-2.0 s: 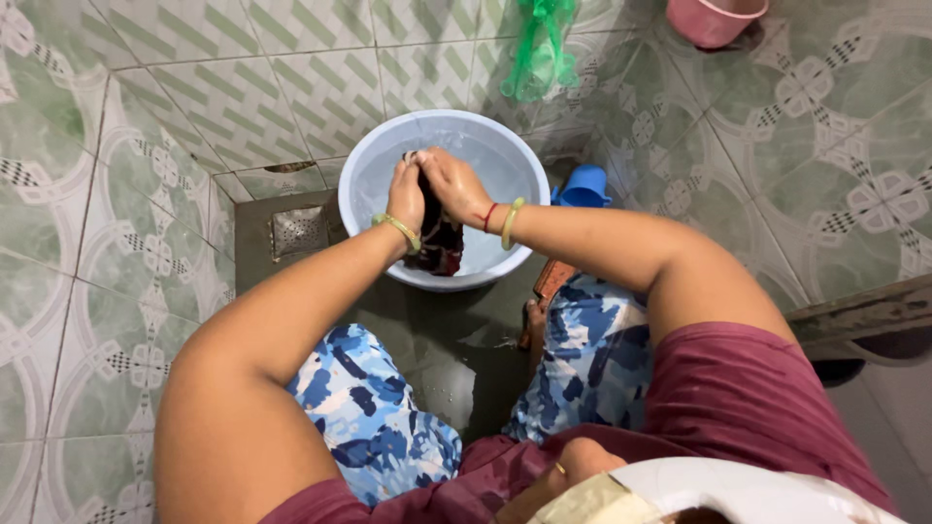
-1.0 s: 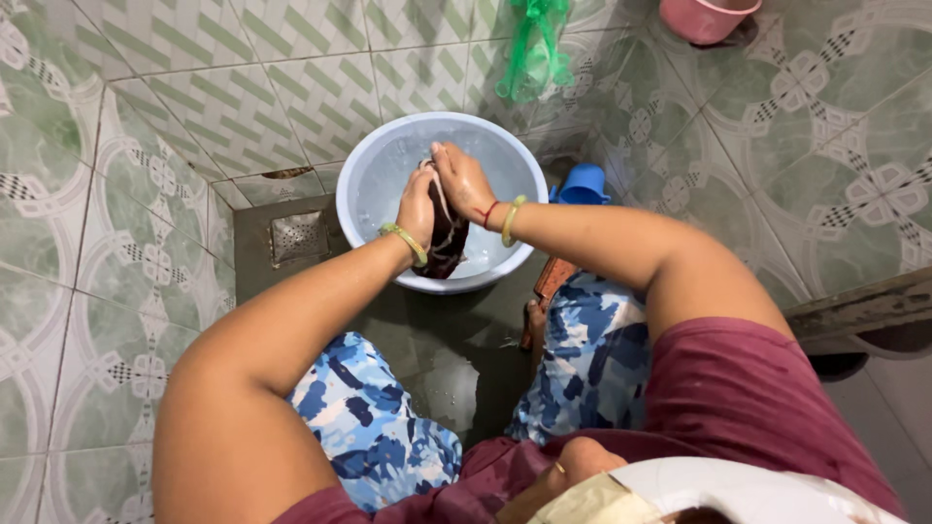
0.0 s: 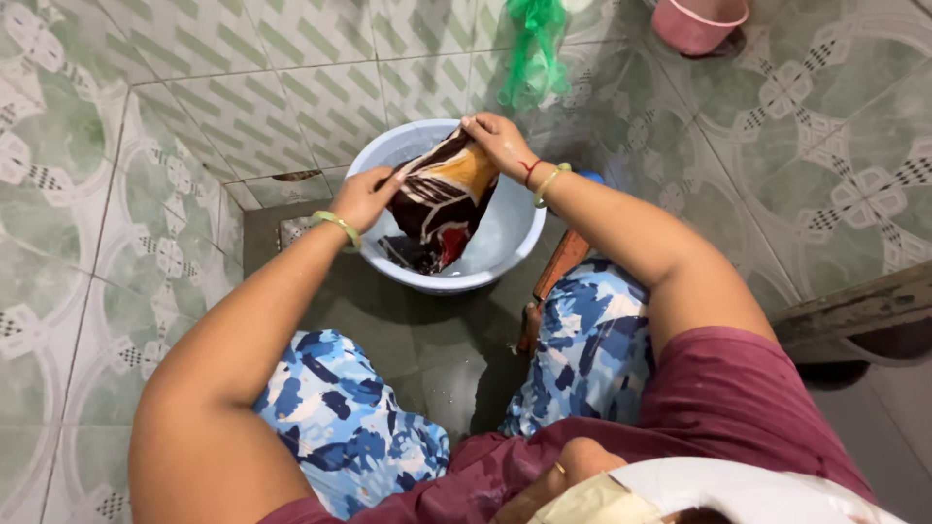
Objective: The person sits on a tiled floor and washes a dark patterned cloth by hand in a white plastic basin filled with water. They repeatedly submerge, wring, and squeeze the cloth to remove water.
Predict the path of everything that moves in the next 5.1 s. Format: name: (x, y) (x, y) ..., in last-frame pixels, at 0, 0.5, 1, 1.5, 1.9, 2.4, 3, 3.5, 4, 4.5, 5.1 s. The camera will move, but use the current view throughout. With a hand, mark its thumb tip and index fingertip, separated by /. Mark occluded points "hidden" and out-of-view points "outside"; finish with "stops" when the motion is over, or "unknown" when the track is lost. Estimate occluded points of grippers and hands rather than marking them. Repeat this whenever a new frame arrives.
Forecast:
dark patterned cloth: (441, 199) (428, 207) (426, 200) (426, 165) (432, 216) (411, 209) (455, 238) (415, 195) (442, 216) (448, 242) (450, 238)
left hand: (403, 177)/(398, 182) (391, 187)/(381, 175) (352, 148)/(348, 145) (344, 138)/(342, 135) (386, 245)/(382, 228) (461, 258)/(454, 234) (458, 232)/(461, 231) (355, 132)/(353, 125) (386, 196)/(386, 187) (430, 215)/(428, 208) (416, 250)/(410, 236)
right hand: (463, 126)/(464, 137) (462, 164)/(442, 140) (484, 186)/(482, 170) (499, 110)/(490, 94) (497, 207)/(486, 191) (489, 243)/(474, 226) (475, 244)/(455, 221) (475, 146)/(466, 139) (502, 168)/(491, 167) (451, 228)/(446, 222) (447, 275)/(448, 274)

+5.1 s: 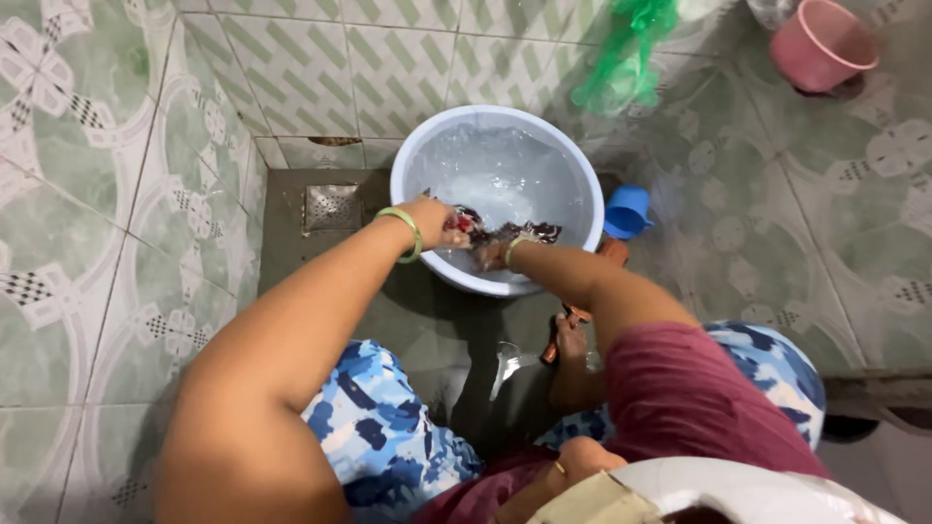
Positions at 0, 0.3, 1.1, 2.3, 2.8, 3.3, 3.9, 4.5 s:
dark patterned cloth: (488, 233) (476, 246) hidden hidden (496, 200) (488, 214) (463, 163) (408, 222)
left hand: (456, 243)/(451, 226) (450, 248)/(451, 229) (443, 242)/(439, 219) (446, 244)/(440, 219) (446, 248)/(440, 224) (435, 262)/(430, 241) (459, 245)/(419, 181) (424, 228)/(421, 204)

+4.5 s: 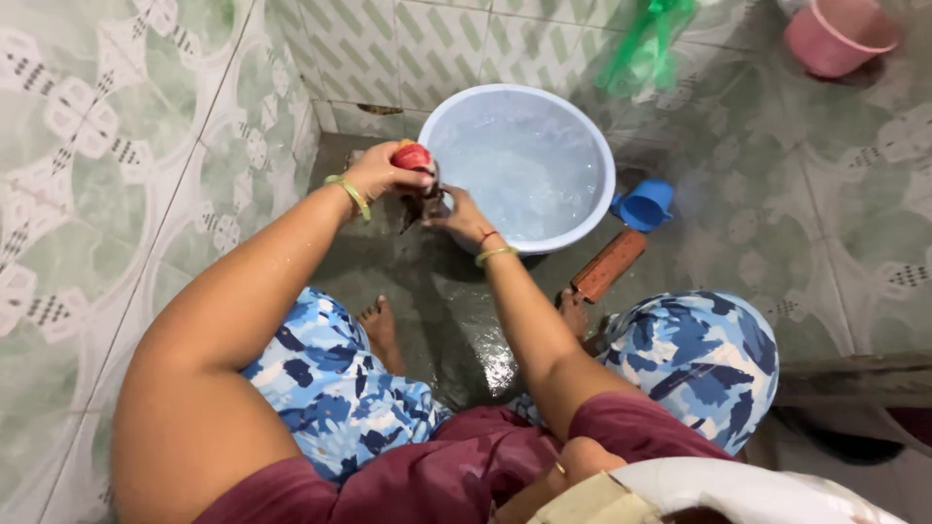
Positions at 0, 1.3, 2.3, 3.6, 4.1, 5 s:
dark patterned cloth: (418, 179) (443, 207) (421, 208) (410, 209) (423, 221) (391, 221)
left hand: (427, 179)/(428, 159) (441, 215)/(443, 196) (420, 180)/(415, 190) (391, 148)/(376, 154) (419, 166)/(430, 177) (381, 159)/(391, 172)
right hand: (432, 211)/(435, 205) (448, 182)/(436, 189) (440, 193)/(428, 192) (447, 166)/(431, 176) (433, 152)/(437, 168) (392, 129)/(395, 153)

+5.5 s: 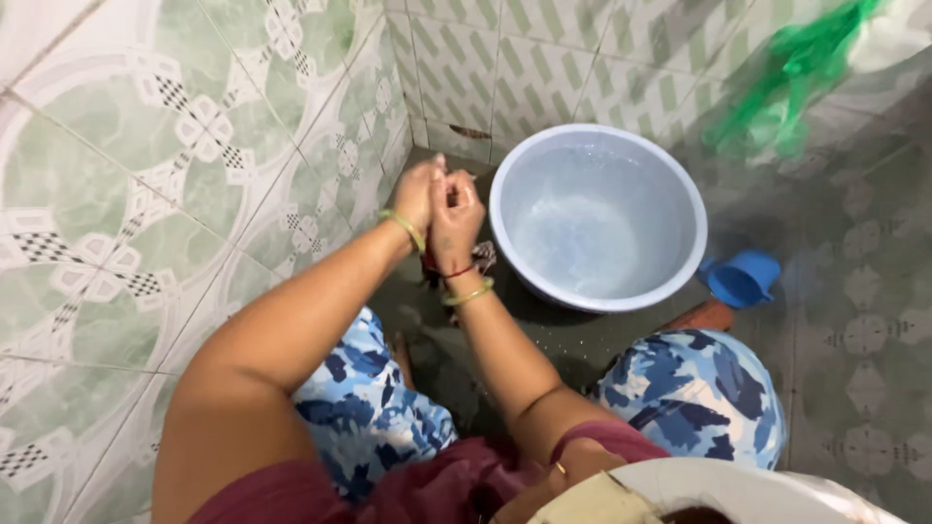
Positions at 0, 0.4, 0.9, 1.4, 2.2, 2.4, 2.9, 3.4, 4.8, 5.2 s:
dark patterned cloth: (441, 233) (436, 226) (440, 220) (443, 238) (438, 234) (447, 238) (440, 231) (447, 238) (434, 189) (463, 244)
left hand: (436, 161)/(442, 176) (444, 164)/(455, 181) (438, 167)/(451, 174) (446, 174)/(454, 188) (448, 171)/(457, 180) (447, 173)/(455, 182) (448, 168)/(458, 178) (455, 173)/(468, 184) (408, 113)/(413, 136) (461, 177)/(474, 191)
right hand: (438, 175)/(442, 192) (441, 169)/(443, 184) (450, 159)/(452, 178) (451, 168)/(451, 185) (447, 172)/(449, 192) (463, 162)/(462, 185) (455, 174)/(454, 189) (467, 170)/(464, 188) (467, 189)/(461, 177) (470, 175)/(471, 176)

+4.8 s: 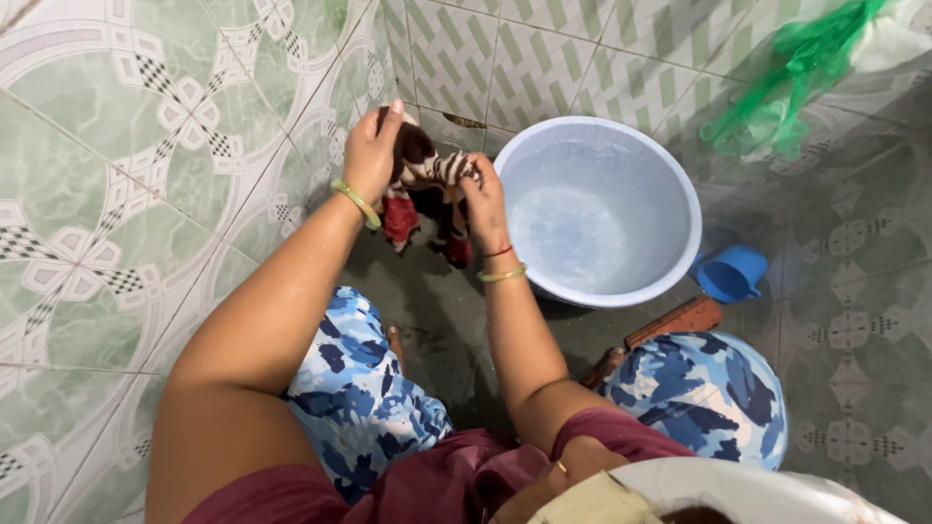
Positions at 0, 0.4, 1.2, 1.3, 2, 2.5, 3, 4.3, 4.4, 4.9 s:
dark patterned cloth: (427, 183) (457, 240) (439, 228) (439, 233) (438, 226) (443, 234) (441, 232) (453, 221) (451, 225) (467, 230)
left hand: (399, 106)/(404, 129) (454, 171)/(467, 185) (437, 161)/(452, 176) (439, 170)/(455, 179) (433, 165)/(450, 173) (442, 164)/(460, 176) (437, 166)/(454, 179) (435, 168)/(428, 171) (427, 196)/(416, 193) (462, 192)/(460, 182)
right hand: (461, 184)/(454, 171) (464, 170)/(465, 170) (450, 180)/(447, 180) (457, 175)/(453, 176) (453, 172)/(450, 174) (460, 174)/(457, 174) (458, 175)/(456, 176) (508, 167)/(504, 174) (510, 170)/(503, 173) (476, 176)/(475, 166)

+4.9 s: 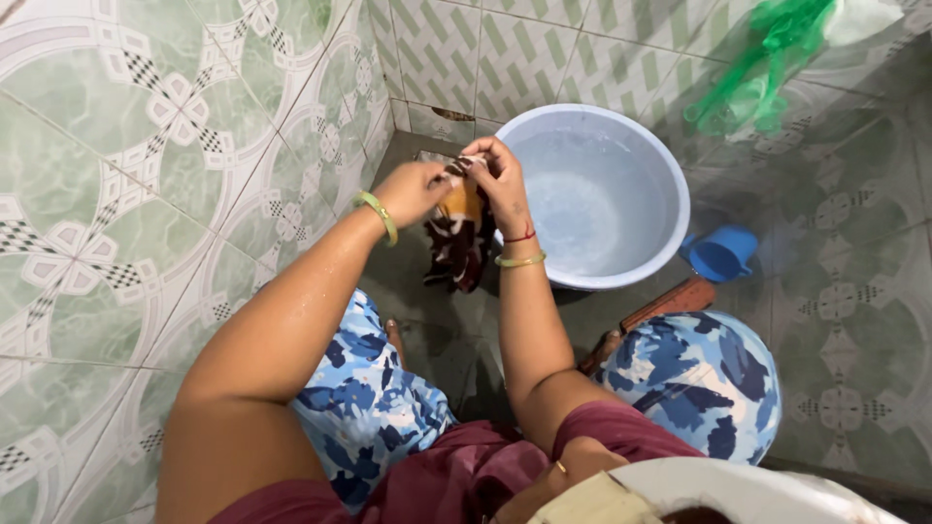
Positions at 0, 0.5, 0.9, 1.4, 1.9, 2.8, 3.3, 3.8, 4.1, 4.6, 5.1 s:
dark patterned cloth: (460, 223) (413, 185) (424, 216) (442, 234) (427, 235) (448, 245) (446, 244) (431, 215) (433, 230) (424, 226) (424, 241)
left hand: (453, 185)/(451, 175) (387, 114)/(389, 106) (422, 144)/(433, 163) (439, 159)/(455, 171) (412, 142)/(423, 160) (448, 164)/(462, 178) (451, 169)/(461, 184) (399, 134)/(415, 151) (423, 168)/(436, 178) (422, 162)/(435, 175) (419, 161)/(433, 173)
right hand: (466, 168)/(464, 157) (458, 173)/(454, 163) (445, 163)/(440, 157) (455, 161)/(452, 174) (539, 209)/(482, 198) (596, 422)/outside (515, 377)/(419, 437) (438, 171)/(435, 173) (430, 156)/(438, 177) (421, 168)/(422, 178) (419, 161)/(426, 178)

